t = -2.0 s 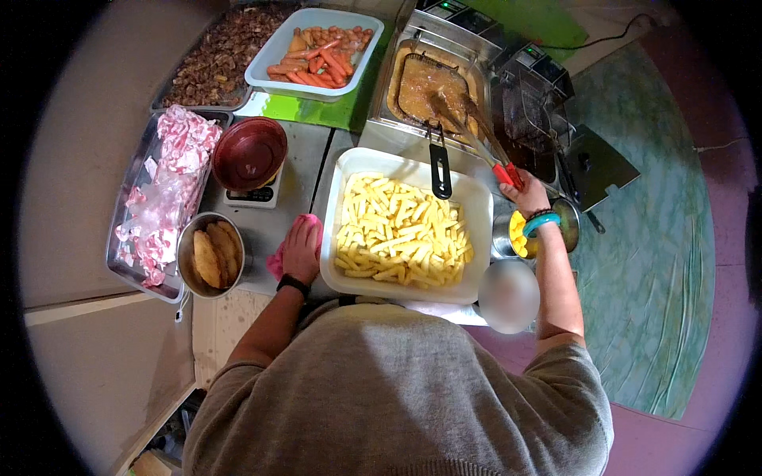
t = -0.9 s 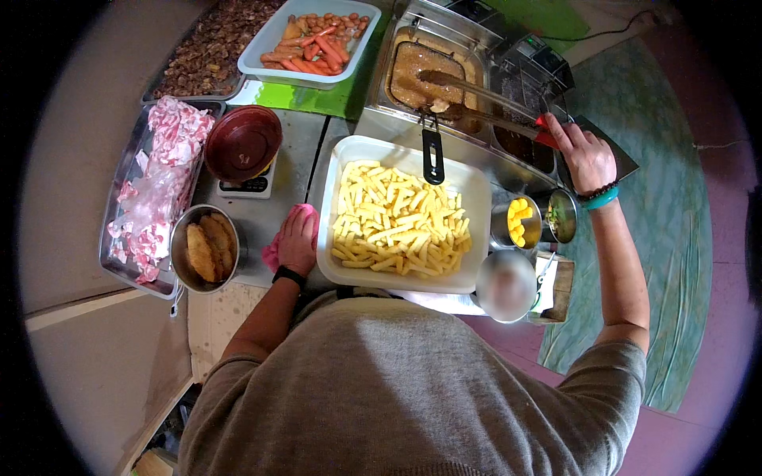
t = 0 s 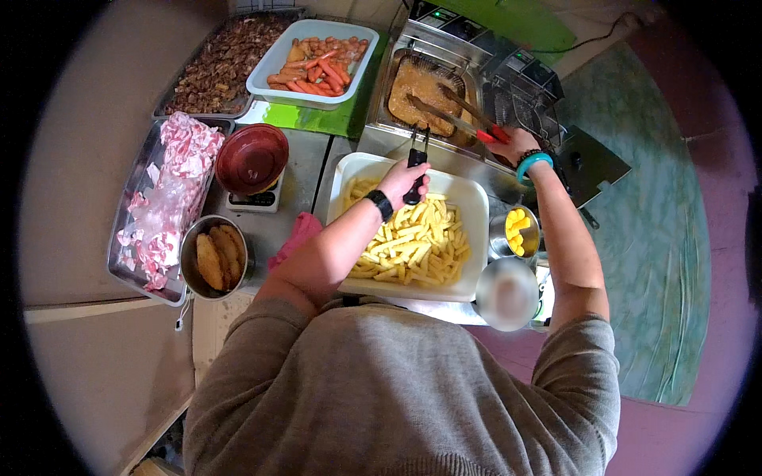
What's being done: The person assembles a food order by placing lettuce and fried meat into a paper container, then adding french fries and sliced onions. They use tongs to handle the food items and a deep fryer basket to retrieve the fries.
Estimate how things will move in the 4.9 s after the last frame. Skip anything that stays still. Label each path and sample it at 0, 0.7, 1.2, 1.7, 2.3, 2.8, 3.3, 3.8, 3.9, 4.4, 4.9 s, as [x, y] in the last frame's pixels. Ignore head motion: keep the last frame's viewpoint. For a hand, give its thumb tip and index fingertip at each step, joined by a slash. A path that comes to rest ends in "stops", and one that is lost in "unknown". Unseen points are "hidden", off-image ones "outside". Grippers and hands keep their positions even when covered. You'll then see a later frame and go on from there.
metal tongs with red handles: [464, 118] [480, 125] [454, 125] [478, 106] [468, 115] [494, 134] [495, 138] [500, 124] [489, 152] [546, 134] [543, 134]
left hand: [426, 164]/[429, 167] [415, 181]/[417, 181] [412, 181]/[416, 181] [413, 180]/[417, 181] [413, 180]/[417, 181] [419, 174]/[422, 176] [422, 158]/[430, 166] [413, 154]/[423, 169] [403, 161]/[411, 170] [309, 242]/[306, 229] [316, 251]/[309, 232]
right hand: [490, 146]/[501, 137] [511, 145]/[518, 138] [493, 144]/[503, 136] [508, 130]/[512, 118] [507, 134]/[515, 126] [523, 158]/[527, 141] [522, 178]/[526, 157] [523, 178]/[531, 160] [523, 182]/[529, 165] [563, 145]/[570, 147] [420, 145]/[403, 144]

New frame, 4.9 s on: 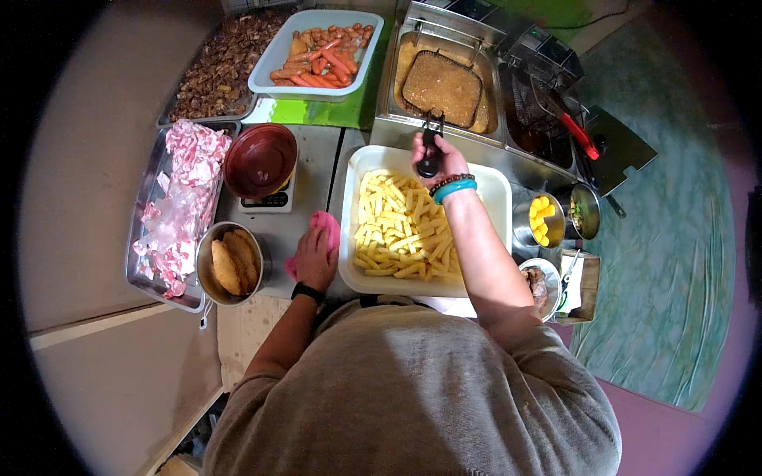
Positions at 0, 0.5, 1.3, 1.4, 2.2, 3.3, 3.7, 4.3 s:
left hand: [334, 249]/[326, 229] [330, 251]/[324, 230] [368, 248]/[367, 223] [369, 248]/[368, 224] [340, 250]/[335, 221] [344, 252]/[343, 223] stops
right hand: [436, 135]/[418, 135] [421, 125]/[418, 130] [446, 247]/[437, 239] [451, 252]/[442, 243] [496, 303]/[523, 303] [457, 289]/[459, 279] [444, 273]/[444, 265] [501, 255]/[504, 247]

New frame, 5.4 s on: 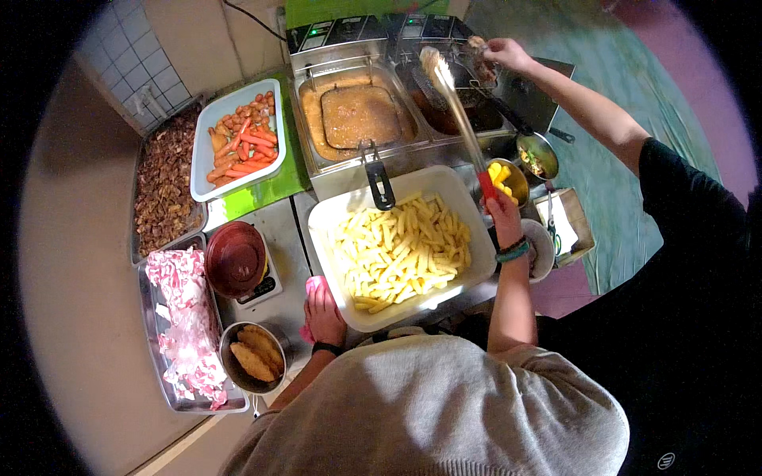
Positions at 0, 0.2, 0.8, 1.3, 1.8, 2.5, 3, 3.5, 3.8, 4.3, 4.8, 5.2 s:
metal tongs with red handles: [464, 131] [450, 158] [472, 211] [446, 230] [441, 236] [441, 236] [441, 236] [441, 236] [441, 236] [441, 236] [427, 235] [443, 230]
steel fryer lid with black knob: [536, 95] [536, 95] [536, 95] [536, 95] [536, 95] [536, 95] [534, 86] [532, 84] [551, 81] [469, 109] [448, 157] [448, 157]
left hand: [336, 304]/[328, 288] [337, 304]/[328, 287] [337, 304]/[328, 287] [338, 302]/[327, 285] [336, 304]/[327, 287] [339, 305]/[327, 288] [339, 312]/[321, 293] [340, 303]/[319, 285] [337, 306]/[320, 287] [338, 305]/[326, 289] [331, 300]/[316, 285] [363, 179]/[365, 181]
right hand: [492, 202]/[484, 200] [489, 217]/[483, 216] [515, 250]/[511, 243] [499, 243]/[496, 238] [489, 214]/[489, 212] [512, 166]/[513, 167] [521, 90]/[518, 81] [525, 82]/[528, 81] [544, 70]/[543, 67] [473, 105]/[473, 91] [455, 240]/[454, 204] [489, 253]/[491, 227]

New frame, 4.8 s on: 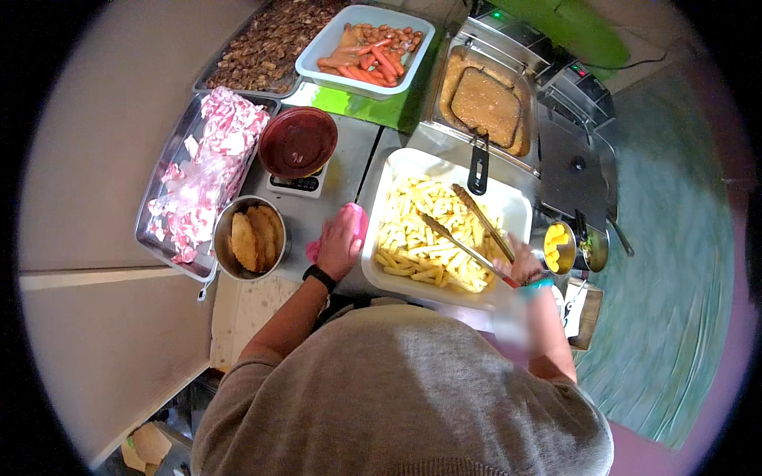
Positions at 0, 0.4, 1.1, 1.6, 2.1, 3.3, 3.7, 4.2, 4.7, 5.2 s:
metal tongs with red handles: [479, 240] [494, 246] [523, 141] [543, 111] [516, 139] [515, 127] [539, 119] [555, 163] [562, 198] [624, 292]
left hand: [357, 236]/[354, 213] [467, 156]/[464, 159] [464, 173]/[468, 177] [465, 176]/[468, 181] [461, 177]/[464, 181] [461, 178]/[464, 182] [464, 177]/[467, 182] [467, 176]/[470, 181] [469, 174]/[472, 179] [458, 172]/[461, 177]
right hand: [495, 262]/[512, 232] [512, 292]/[528, 273] [542, 183]/[556, 169] [557, 140]/[565, 137] [546, 151]/[548, 140] [546, 146]/[552, 131] [571, 148]/[575, 129] [562, 199]/[570, 182] [554, 217]/[562, 203] [614, 315]/[616, 308]

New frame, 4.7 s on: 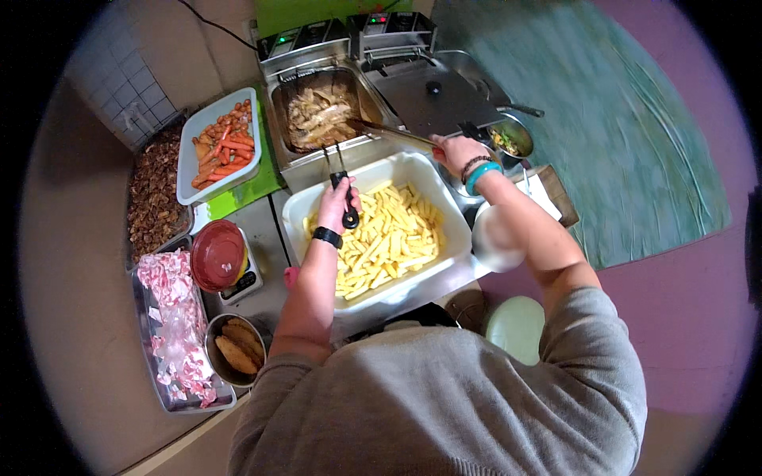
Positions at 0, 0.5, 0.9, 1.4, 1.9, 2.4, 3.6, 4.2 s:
metal tongs with red handles: [399, 133] [553, 148] [532, 153] [539, 155] stops
wire fryer basket with black handle: [321, 109] [323, 112] [330, 110] [336, 101] [318, 119] [310, 115] [304, 59] [299, 60]
mesh skimmer ladle: [506, 102] [506, 102] [506, 102] [514, 100] [521, 73] [409, 69] [352, 120] [354, 97]
left hand: [345, 178]/[352, 179] [333, 184]/[342, 185] [338, 174]/[346, 176] [340, 169]/[349, 170] [341, 163]/[350, 164] [332, 154]/[342, 155] [294, 118]/[307, 119] [288, 123]/[301, 122]
right hand: [434, 148]/[433, 132] [570, 173]/[568, 166] [545, 154]/[548, 142] [522, 105]/[519, 112] [545, 110]/[541, 106] [458, 100]/[446, 96] [388, 121]/[386, 122] [402, 98]/[398, 95]

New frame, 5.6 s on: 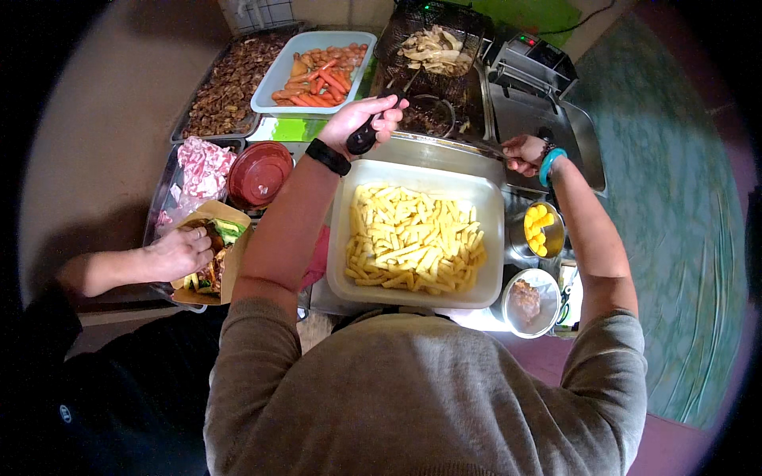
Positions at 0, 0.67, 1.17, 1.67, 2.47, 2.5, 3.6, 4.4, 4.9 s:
wire fryer basket with black handle: [433, 46] [423, 41] [411, 60] [422, 58] [435, 49] [435, 48] [430, 48] [405, 56] [411, 54]
mesh skimmer ladle: [455, 129] [465, 102] [471, 142] [470, 118] [448, 124] [448, 121] [441, 122] [455, 136] [448, 132]
left hand: [391, 97]/[403, 103] [383, 93]/[397, 98] [406, 101]/[417, 109] [401, 103]/[410, 109] [396, 92]/[409, 99] [396, 92]/[408, 99] [386, 94]/[398, 100] [412, 92]/[420, 101] [400, 94]/[411, 102]
right hand: [505, 149]/[502, 151] [511, 128]/[510, 125] [506, 149]/[500, 152] [501, 137]/[500, 131] [493, 150]/[489, 149] [492, 147]/[490, 147] [473, 156]/[473, 156] [482, 155]/[482, 159] [473, 157]/[475, 160]

